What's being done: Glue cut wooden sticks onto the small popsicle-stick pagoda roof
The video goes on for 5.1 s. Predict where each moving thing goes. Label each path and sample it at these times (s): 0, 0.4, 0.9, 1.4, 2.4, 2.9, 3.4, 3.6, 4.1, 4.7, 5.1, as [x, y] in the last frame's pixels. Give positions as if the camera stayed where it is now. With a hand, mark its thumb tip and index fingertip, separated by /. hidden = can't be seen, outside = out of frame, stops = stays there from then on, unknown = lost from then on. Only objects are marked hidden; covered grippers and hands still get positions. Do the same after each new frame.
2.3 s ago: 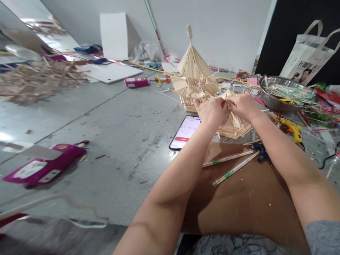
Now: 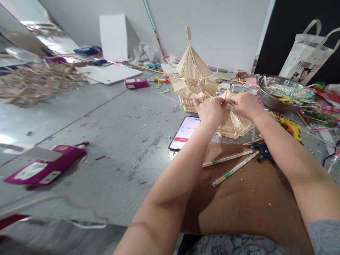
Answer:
short cut wooden stick: [226, 101] [225, 100] [233, 99] [237, 99] [237, 99] [236, 99] [237, 99] [237, 99] [234, 99] stops
left hand: [224, 102]/[223, 106] [223, 102]/[221, 102] [229, 101]/[229, 102] [234, 101]/[234, 104] [231, 100]/[232, 105] [230, 100]/[234, 106] [231, 99]/[233, 104] [230, 99]/[231, 106] [226, 99]/[232, 95] [218, 110]/[219, 111] [222, 113]/[222, 112]
right hand: [230, 101]/[228, 104] [229, 101]/[229, 101] [230, 102]/[228, 90] [237, 102]/[235, 101] [237, 100]/[235, 104] [237, 101]/[236, 105] [236, 99]/[237, 106] [236, 100]/[237, 105] [242, 104]/[239, 98] [246, 112]/[245, 111] [229, 100]/[230, 100]

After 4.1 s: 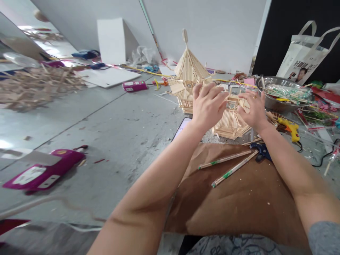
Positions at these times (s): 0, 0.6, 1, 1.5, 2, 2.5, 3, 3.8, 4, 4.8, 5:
left hand: [223, 101]/[229, 96] [216, 111]/[217, 112] [219, 114]/[220, 113] [218, 114]/[219, 113] [218, 114]/[219, 113] [218, 114]/[219, 113] [218, 114]/[219, 113] [218, 114]/[219, 113] [217, 113]/[217, 112] [216, 110]/[210, 108] [212, 108]/[210, 108]
right hand: [240, 105]/[236, 98] [243, 113]/[242, 111] [226, 101]/[227, 101] [230, 101]/[227, 103] [228, 100]/[227, 102] [228, 101]/[225, 102] [228, 100]/[225, 101] [226, 105]/[222, 105] [237, 100]/[232, 102] [262, 107]/[260, 109] [259, 111]/[259, 109]

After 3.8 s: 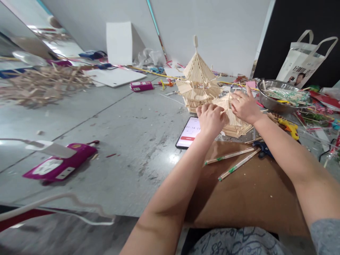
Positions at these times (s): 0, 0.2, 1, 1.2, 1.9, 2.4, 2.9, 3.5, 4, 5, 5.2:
small hexagonal stick pagoda: [234, 119] [234, 119] [237, 115] [237, 115] [235, 113] [237, 114] [240, 115] stops
long bare wooden stick: hidden hidden hidden hidden hidden hidden [257, 141] [248, 139] [242, 138] [253, 102] [249, 101]
left hand: [223, 113]/[224, 113] [223, 112]/[223, 111] [222, 109]/[215, 108] [218, 107]/[216, 108] [200, 106]/[204, 107] [204, 108]/[210, 111] [221, 105]/[218, 96] [239, 146]/[243, 141] [236, 144]/[241, 141] [246, 109]/[246, 113] [229, 103]/[231, 99]
right hand: [232, 105]/[228, 105] [242, 100]/[237, 102] [263, 108]/[262, 109] [261, 111]/[261, 110] [255, 122]/[254, 117] [252, 129]/[253, 121] [267, 129]/[264, 132] [249, 141]/[247, 142] [243, 144]/[241, 143] [260, 105]/[257, 105] [262, 103]/[259, 104]

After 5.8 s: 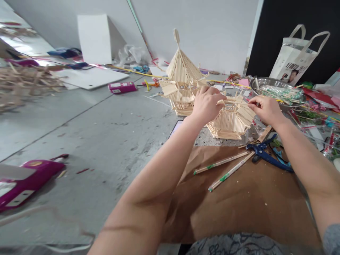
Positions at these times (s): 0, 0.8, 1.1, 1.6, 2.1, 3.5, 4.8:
long bare wooden stick: [240, 103] [245, 106] [245, 106] [245, 105] [244, 105] [277, 132] [264, 134]
dark blue pipe cutter: [264, 152] [264, 152] [264, 152] [264, 152] [264, 152] [264, 152] [317, 138]
light blue plastic piece: [278, 153] hidden hidden hidden hidden hidden [291, 162]
left hand: [222, 103]/[225, 100] [225, 102]/[226, 103] [225, 102]/[226, 103] [225, 102]/[226, 103] [231, 105]/[234, 102] [247, 131]/[246, 132] [240, 152]/[242, 157]
right hand: [249, 105]/[247, 106] [240, 106]/[239, 107] [239, 105]/[238, 107] [240, 105]/[238, 106] [240, 105]/[238, 105] [254, 133]/[251, 131] [313, 138]/[301, 143]

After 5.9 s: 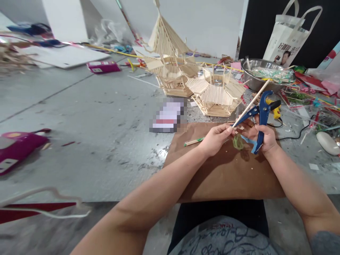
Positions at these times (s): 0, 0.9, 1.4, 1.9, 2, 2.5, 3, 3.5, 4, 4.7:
long bare wooden stick: [251, 104] [252, 109] [268, 128] [266, 112] [268, 112] [264, 107] [271, 122] [274, 129] [238, 87] [253, 105]
dark blue pipe cutter: [263, 115] [290, 112] [257, 117] [240, 90] [242, 89] [237, 87] [250, 101] [257, 111] [258, 112] [238, 128]
light blue plastic piece: [249, 141] [266, 134] [260, 142] [254, 151] [257, 150] [277, 143] [296, 136] stops
green tangled wrapper scrap: [239, 142] hidden hidden [223, 142] [224, 143] [264, 146] [317, 151] stops
left hand: [234, 129]/[232, 134] [225, 122]/[225, 125] [240, 138]/[236, 147] [235, 129]/[233, 136] [236, 129]/[234, 136] [233, 127]/[231, 136] [238, 135]/[234, 144] [244, 142]/[238, 150] [223, 115]/[222, 123] [227, 126]/[232, 128]
right hand: [255, 127]/[249, 127] [281, 115]/[279, 114] [249, 131]/[241, 127] [235, 131]/[232, 135] [227, 141]/[226, 137] [265, 114]/[263, 119] [272, 113]/[259, 113] [263, 129]/[243, 124] [254, 127]/[256, 113] [242, 139]/[239, 124]

